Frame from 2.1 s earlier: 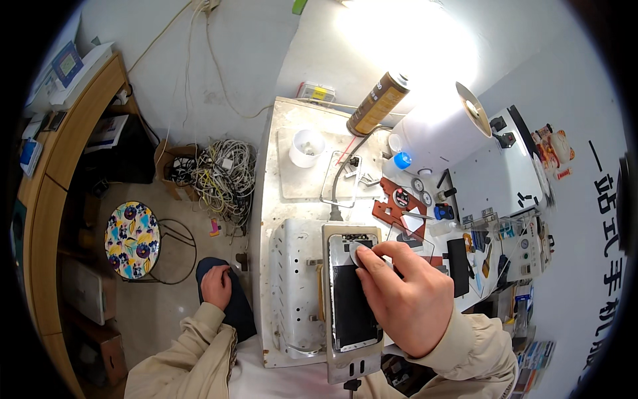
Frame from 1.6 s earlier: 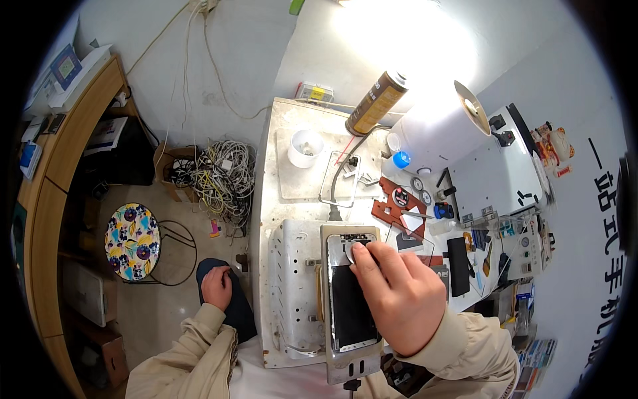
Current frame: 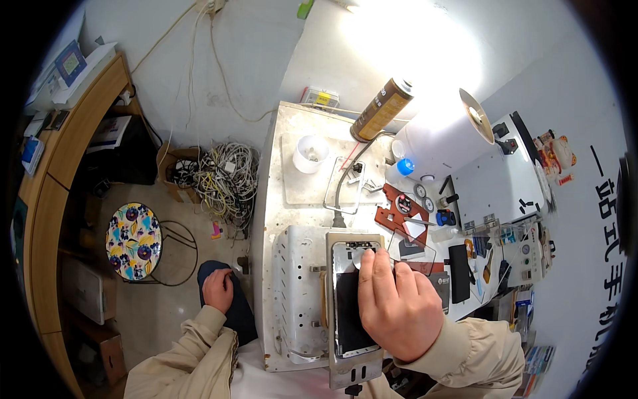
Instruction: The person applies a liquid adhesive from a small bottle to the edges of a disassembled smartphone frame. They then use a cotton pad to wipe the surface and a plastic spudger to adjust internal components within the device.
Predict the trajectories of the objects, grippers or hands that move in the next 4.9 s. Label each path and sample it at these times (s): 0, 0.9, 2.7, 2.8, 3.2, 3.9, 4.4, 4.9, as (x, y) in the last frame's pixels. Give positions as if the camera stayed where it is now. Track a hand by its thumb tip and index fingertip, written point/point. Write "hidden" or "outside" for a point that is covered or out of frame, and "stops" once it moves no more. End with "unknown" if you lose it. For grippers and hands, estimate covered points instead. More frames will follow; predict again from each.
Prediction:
curved metal pry blade with blue and black handle: (361, 260) (370, 258) (337, 340) (340, 336) (334, 294) (324, 280) (329, 281) (334, 288)
right hand: (377, 278)/(375, 254) (386, 278)/(385, 256) (356, 372)/(364, 366) (357, 370)/(362, 364) (424, 289)/(436, 279) (424, 259)/(429, 248) (425, 259)/(428, 247) (463, 259)/(476, 248)

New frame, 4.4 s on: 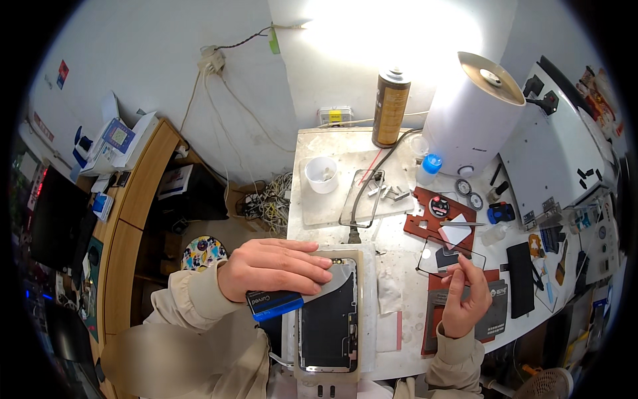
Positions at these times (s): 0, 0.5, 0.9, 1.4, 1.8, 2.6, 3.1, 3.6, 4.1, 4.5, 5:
curved metal pry blade with blue and black handle: (302, 295) (310, 303) (324, 311) (328, 312) (332, 312) (339, 314) (343, 317) (340, 314) stops
small translucent needle-tip bottle: (494, 235) (494, 235) (494, 235) (495, 237) (496, 240) (392, 262) (384, 263) (385, 265) stops
left hand: (304, 295)/(318, 289) (310, 292)/(325, 282) (319, 296)/(335, 283) (322, 299)/(336, 285) (324, 295)/(338, 283) (328, 297)/(342, 283) (329, 302)/(341, 285) (327, 300)/(340, 284) (326, 297)/(336, 281) (326, 302)/(335, 284) (326, 298)/(340, 281)
right hand: (459, 271)/(460, 257) (515, 265)/(530, 249) (497, 255)/(531, 234) (490, 248)/(508, 232) (486, 245)/(501, 227) (414, 265)/(395, 246) (408, 270)/(384, 253) (406, 274)/(384, 255) (408, 278)/(384, 258) unknown

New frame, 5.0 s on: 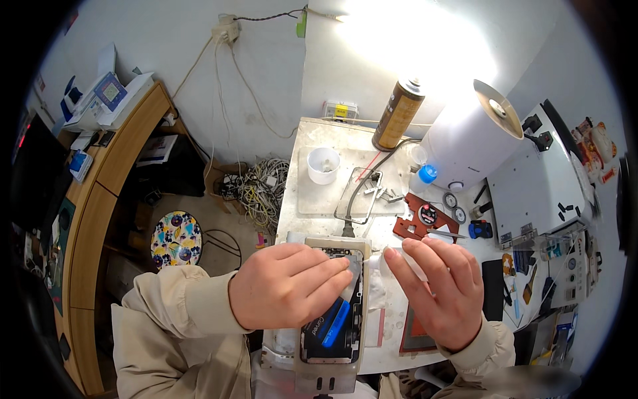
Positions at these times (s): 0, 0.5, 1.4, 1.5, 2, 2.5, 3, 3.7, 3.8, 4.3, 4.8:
curved metal pry blade with blue and black handle: (339, 302) (341, 307) (338, 302) (335, 301) (331, 298) (320, 290) (319, 287) (310, 281) (310, 281) (311, 279) (312, 276)
small translucent needle-tip bottle: (398, 263) (399, 263) (400, 262) (405, 262) (451, 267) (462, 276) (461, 281) (467, 281) (467, 280) (453, 271) (453, 264)
left hand: (328, 289)/(345, 273) (326, 295)/(338, 276) (327, 288)/(342, 274) (327, 286)/(341, 274) (325, 283)/(337, 274) (321, 274)/(335, 269) (320, 272)/(331, 269) (288, 252)/(306, 242) (281, 258)/(284, 244) (327, 277)/(307, 263) (322, 277)/(318, 258)

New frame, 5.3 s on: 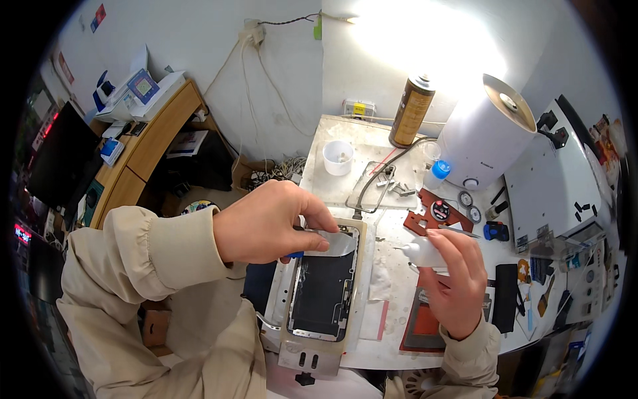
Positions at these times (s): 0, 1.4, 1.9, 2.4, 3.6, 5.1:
curved metal pry blade with blue and black handle: (315, 247) (339, 250) (338, 254) (337, 255) (336, 258) (336, 262)
small translucent needle-tip bottle: (426, 253) (430, 233) (438, 235) (442, 237) (442, 242) (447, 244)
left hand: (325, 249)/(327, 234) (343, 242)/(334, 234) (343, 246)/(334, 240) (342, 249)/(333, 242) (341, 250)/(329, 249) (341, 253)/(333, 245)
right hand: (428, 265)/(432, 235) (443, 248)/(437, 216) (448, 249)/(445, 218) (449, 249)/(449, 221) (452, 257)/(451, 226) (453, 261)/(454, 230)

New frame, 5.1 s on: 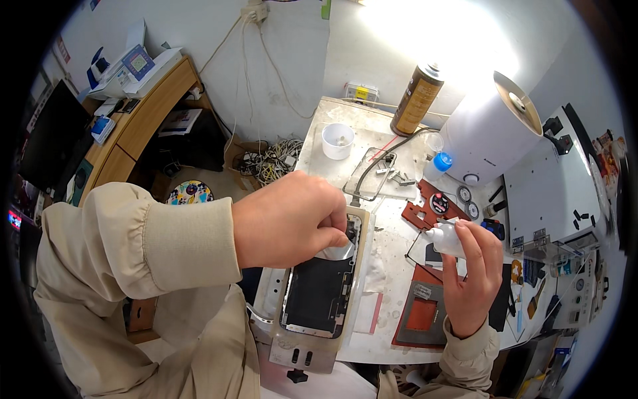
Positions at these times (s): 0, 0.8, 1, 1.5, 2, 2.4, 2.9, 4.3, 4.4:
curved metal pry blade with blue and black handle: (333, 251) (333, 258) (334, 258) (338, 260) (339, 262) (343, 259) (345, 244) (212, 296) (215, 296)
small translucent needle-tip bottle: (449, 239) (450, 240) (451, 239) (453, 240) (454, 239) (455, 242) (457, 253) (422, 266) (417, 262)
left hand: (340, 242)/(330, 233) (338, 250)/(329, 241) (338, 250)/(329, 241) (341, 252)/(332, 241) (343, 253)/(332, 243) (341, 245)/(331, 239) (341, 232)/(333, 225) (198, 282)/(195, 265) (203, 283)/(199, 264)
right hand: (453, 256)/(458, 226) (454, 256)/(462, 225) (455, 256)/(463, 226) (457, 256)/(465, 227) (457, 256)/(466, 227) (456, 259)/(466, 229) (458, 270)/(468, 241) (412, 276)/(431, 258) (405, 274)/(424, 256)

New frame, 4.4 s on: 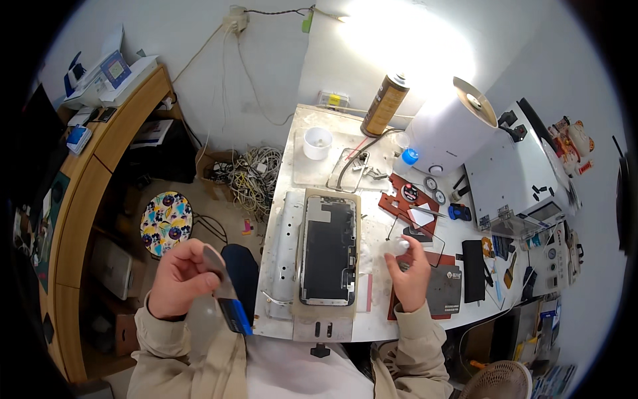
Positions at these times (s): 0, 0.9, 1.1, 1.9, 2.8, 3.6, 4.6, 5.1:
curved metal pry blade with blue and black handle: (226, 291) (390, 255) (364, 233) (345, 221) stops
small translucent needle-tip bottle: (397, 246) hidden hidden hidden (377, 222) stops
left hand: (213, 279)/(206, 262) (291, 207)/(297, 192) (294, 205)/(301, 192) (292, 214)/(300, 203) (293, 221)/(317, 208) (290, 217)/(308, 205) (283, 215)/(302, 197) (279, 214)/(300, 196)
right hand: (388, 257)/(403, 240) (371, 262)/(380, 224) (360, 251)/(359, 220) (359, 242)/(356, 218) (354, 234)/(354, 219) (356, 243)/(353, 222) (357, 241)/(354, 221) (362, 244)/(356, 222)

